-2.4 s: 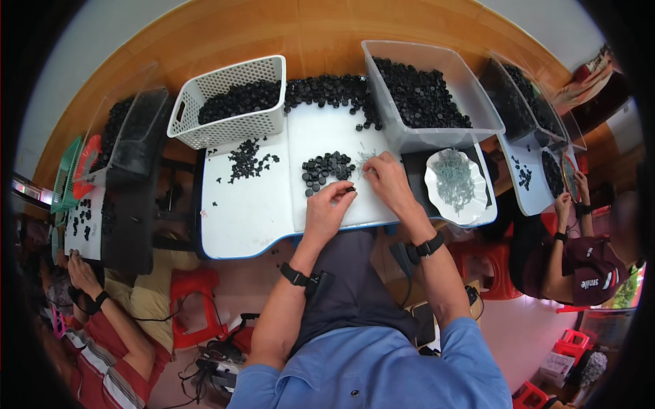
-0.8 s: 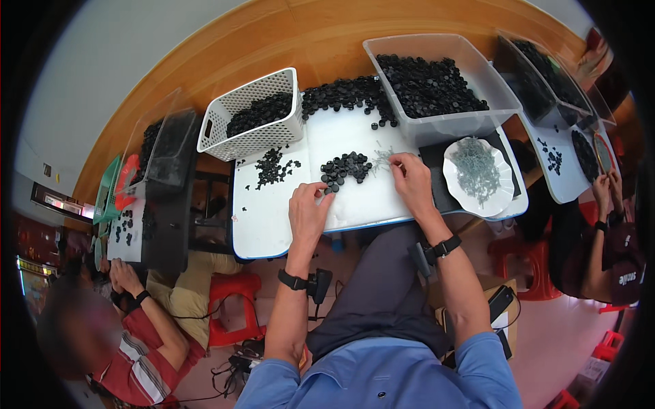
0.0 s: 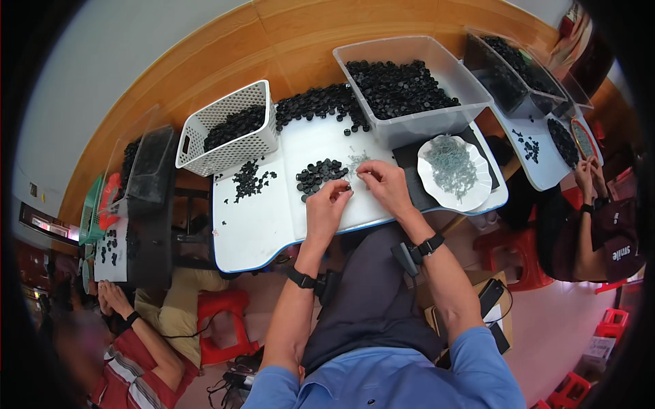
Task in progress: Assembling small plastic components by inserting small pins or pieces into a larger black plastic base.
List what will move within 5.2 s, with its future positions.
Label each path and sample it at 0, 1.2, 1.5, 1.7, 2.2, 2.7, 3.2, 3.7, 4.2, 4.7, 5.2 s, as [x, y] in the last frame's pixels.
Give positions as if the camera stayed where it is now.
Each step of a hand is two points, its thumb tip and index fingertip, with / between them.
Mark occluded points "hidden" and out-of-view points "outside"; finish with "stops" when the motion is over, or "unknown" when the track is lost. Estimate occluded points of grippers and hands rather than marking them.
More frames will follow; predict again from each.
small black plastic piece: [347, 188] [350, 189] [350, 188] [349, 189] [353, 186] [358, 179] [361, 174] [358, 174] [353, 183] [352, 186] hidden
round black plastic base: hidden hidden hidden hidden hidden hidden [307, 197] [334, 191] [345, 187] stops
thin metal pin: [357, 174] [353, 190] [354, 189] hidden hidden hidden hidden hidden hidden hidden hidden
left hand: [350, 193]/[345, 185] [350, 194]/[347, 185] [351, 193]/[346, 183] [352, 193]/[347, 185] [352, 192]/[349, 182] [352, 191]/[348, 179] [307, 202]/[299, 192] [335, 197]/[332, 188] [344, 193]/[344, 182] stops
right hand: [361, 175]/[359, 170] [357, 190]/[356, 185] [356, 188]/[356, 185] [354, 190]/[354, 187] [358, 186]/[353, 180] [362, 180]/[359, 174] [365, 174]/[359, 168] [360, 178]/[358, 170] [357, 185]/[355, 178] [357, 187]/[352, 180] [355, 188]/[351, 181]

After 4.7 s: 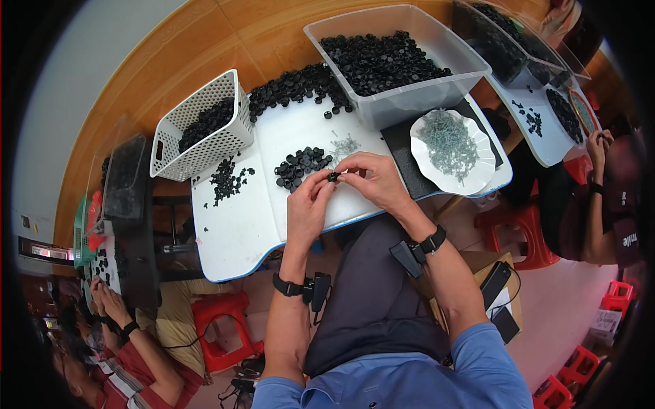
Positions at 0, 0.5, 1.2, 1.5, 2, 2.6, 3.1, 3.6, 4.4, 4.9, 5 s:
left hand: [330, 185]/[329, 171] [333, 186]/[327, 175] [332, 186]/[332, 174] [333, 186]/[330, 172] [335, 186]/[331, 175] [337, 186]/[332, 177] [337, 184]/[335, 173] [337, 187]/[335, 179] [339, 193]/[334, 180] [260, 140]/[256, 129] [302, 170]/[300, 160]
right hand: [343, 175]/[338, 168] [342, 177]/[336, 170] [345, 175]/[339, 169] [342, 176]/[337, 170] [345, 179]/[339, 172] [346, 179]/[340, 176] [344, 181]/[337, 174] [362, 158]/[360, 153] [366, 156]/[365, 154] [357, 156]/[357, 154] [359, 157]/[359, 154]

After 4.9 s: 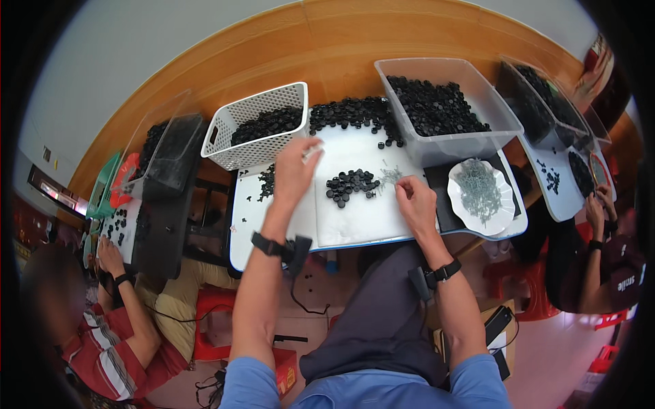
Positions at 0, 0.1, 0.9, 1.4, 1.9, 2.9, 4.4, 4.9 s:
small black plastic piece: hidden hidden [369, 198] [374, 203] [377, 206] [382, 203] [385, 190] [384, 192]
thin metal pin: hidden hidden [387, 193] [380, 206] [380, 207] hidden hidden hidden
left hand: [319, 152]/[317, 142] [351, 188]/[351, 179] [367, 207]/[364, 196] [376, 209]/[372, 198] [376, 210]/[375, 201] [380, 209]/[382, 197] [339, 213]/[330, 204] [340, 210]/[332, 202]
right hand: [400, 187]/[400, 185] [401, 189]/[401, 186] [392, 194]/[392, 191] [385, 205]/[387, 202] [385, 207]/[388, 204] [387, 203]/[383, 194] [387, 193]/[385, 188] [387, 194]/[384, 189]

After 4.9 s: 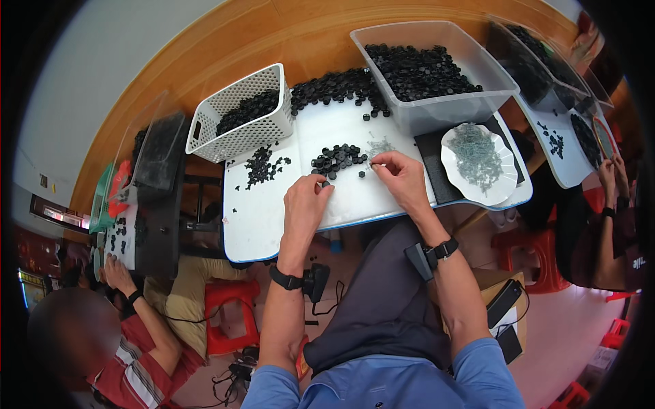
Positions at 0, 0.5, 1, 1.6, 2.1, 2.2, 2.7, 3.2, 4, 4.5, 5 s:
small black plastic piece: [372, 166] [362, 174] [360, 181] hidden hidden hidden hidden hidden hidden hidden hidden
round black plastic base: [325, 184] [354, 183] [355, 183] [358, 183] [360, 184] [360, 183] [359, 184] [356, 183] [354, 181] [352, 180] hidden
left hand: [330, 189]/[321, 182] [354, 190]/[350, 179] [354, 190]/[351, 180] [359, 190]/[355, 178] [360, 191]/[357, 180] [361, 190]/[357, 180] [360, 190]/[356, 181] [358, 188]/[358, 178] [356, 187]/[354, 177] [356, 186]/[353, 177] [309, 160]/[304, 148]
right hand: [376, 167]/[373, 162] [371, 178]/[367, 172] [367, 183]/[363, 176] [367, 183]/[364, 178] [370, 183]/[365, 179] [370, 183]/[366, 179] [368, 185]/[364, 181] [365, 187]/[359, 177] [376, 171]/[375, 163] [370, 164]/[370, 162] [384, 160]/[381, 155]

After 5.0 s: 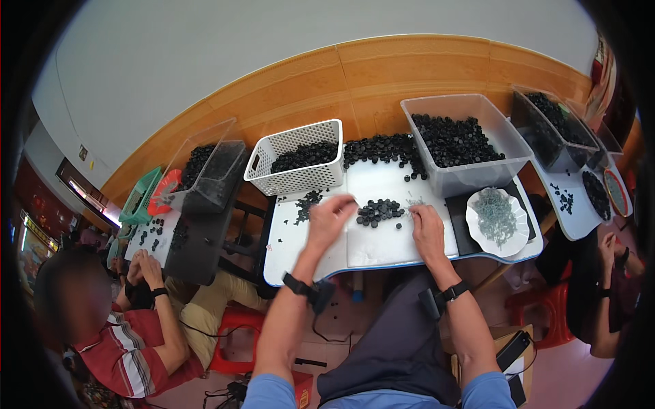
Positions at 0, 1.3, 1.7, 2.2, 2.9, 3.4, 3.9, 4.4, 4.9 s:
small round black plastic piece: [398, 226] [398, 223] [401, 220] [401, 220] [401, 220] [403, 219] [412, 211] stops
left hand: [355, 206]/[351, 196] [399, 228]/[396, 221] [403, 225]/[400, 216] [403, 225]/[400, 217] [403, 225]/[399, 216] [403, 225]/[402, 215] [386, 217]/[383, 207] [374, 230]/[370, 221] [369, 227]/[373, 219]

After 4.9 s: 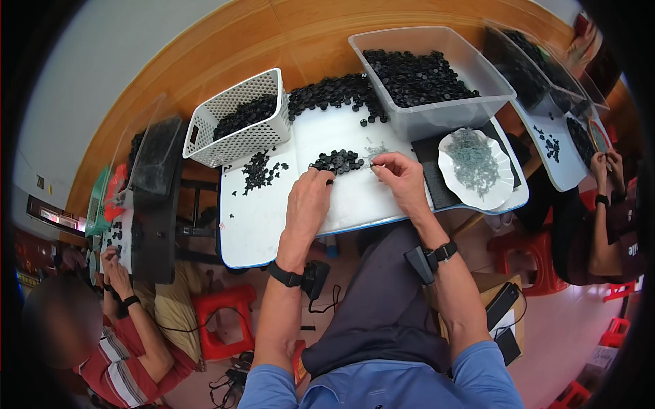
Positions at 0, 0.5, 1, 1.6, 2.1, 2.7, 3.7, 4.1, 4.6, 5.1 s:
small round black plastic piece: [372, 165] [371, 165] [369, 169] [362, 177] hidden hidden hidden hidden hidden hidden
round black plastic base: [330, 182] [332, 182] [353, 179] stops
left hand: [328, 186]/[330, 176] [332, 190]/[331, 180] [353, 186]/[352, 174] [353, 186]/[352, 176] [355, 187]/[354, 175] [360, 187]/[355, 176] stops
right hand: [374, 169]/[373, 164] [372, 170]/[370, 164] [372, 173]/[370, 166] [365, 180]/[364, 173] [364, 181]/[363, 175] [366, 182]/[364, 177] [366, 183]/[363, 180] [365, 184]/[360, 175] [384, 167]/[382, 162] [379, 164]/[379, 162]

